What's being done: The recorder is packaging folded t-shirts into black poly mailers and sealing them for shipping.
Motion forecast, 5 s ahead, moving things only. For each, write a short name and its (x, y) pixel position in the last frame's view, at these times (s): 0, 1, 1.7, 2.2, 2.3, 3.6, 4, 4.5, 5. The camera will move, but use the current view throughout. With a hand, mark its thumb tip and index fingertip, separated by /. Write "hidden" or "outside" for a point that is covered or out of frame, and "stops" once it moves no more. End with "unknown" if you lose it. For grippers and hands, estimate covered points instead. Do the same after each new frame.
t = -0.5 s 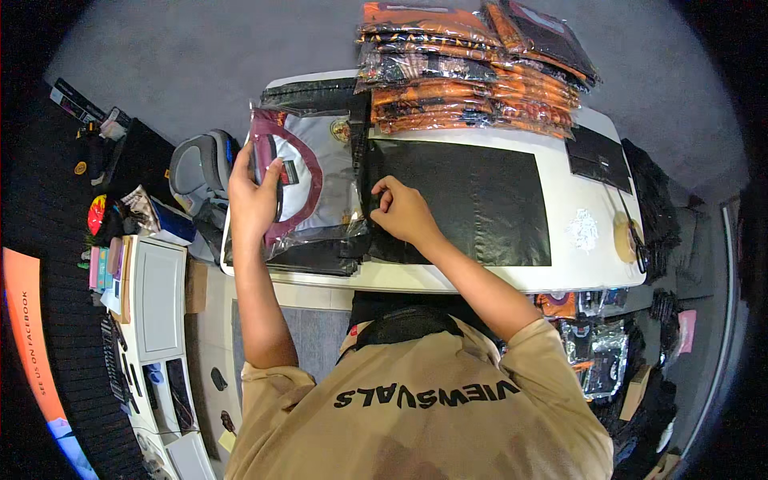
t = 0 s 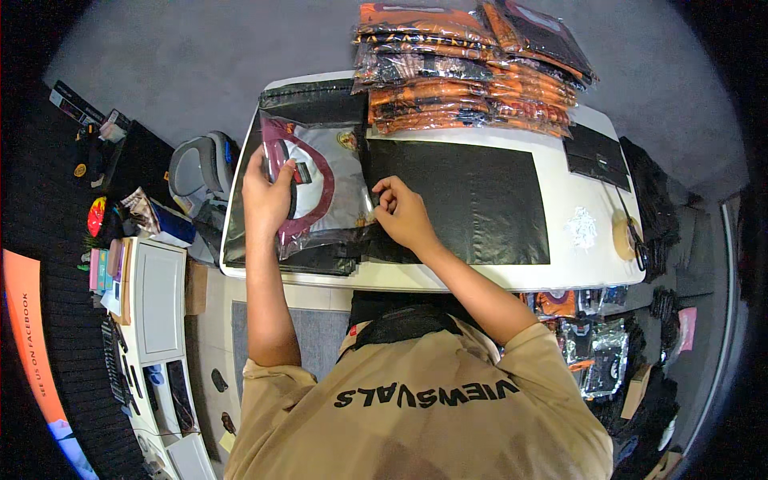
bagged white t-shirt with maroon collar: (317, 184) (332, 187) (343, 188) (347, 189) (349, 191) (359, 192) (362, 193) (366, 194) (372, 194)
black poly mailer: (458, 202) (461, 203) (464, 203) (467, 203) (467, 203) (472, 203) (475, 204) stops
left hand: (288, 160)/(269, 145) (309, 159)/(293, 141) (328, 164)/(329, 152) (343, 167)/(340, 152) (346, 167)/(341, 153) (353, 169)/(347, 159) (355, 170)/(353, 158) (371, 171)/(366, 157) (373, 169)/(376, 160)
right hand: (378, 209)/(378, 192) (376, 210)/(377, 195) (372, 205)/(370, 190) (373, 203)/(372, 187) (371, 205)/(371, 188) (376, 201)/(397, 204) (385, 198)/(393, 197) (383, 189)/(391, 192) (392, 223)/(405, 198)

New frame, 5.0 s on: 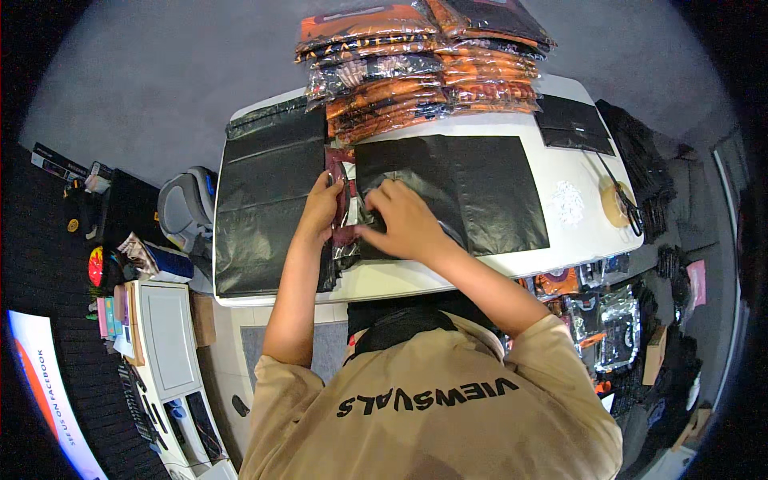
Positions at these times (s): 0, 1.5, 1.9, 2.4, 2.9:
bagged white t-shirt with maroon collar: (346, 205) (355, 201) (354, 205) (331, 155) hidden
black poly mailer: (451, 196) (444, 201) (440, 201) (402, 177) (415, 142)
left hand: (342, 180)/(345, 170) (375, 255)/(384, 263) (375, 251)/(384, 260) (339, 232)/(348, 250) (321, 112)/(326, 118)
right hand: (366, 232)/(375, 205) (384, 144)/(391, 132) (374, 152)/(378, 147) (377, 108)/(380, 104) (491, 103)/(488, 103)

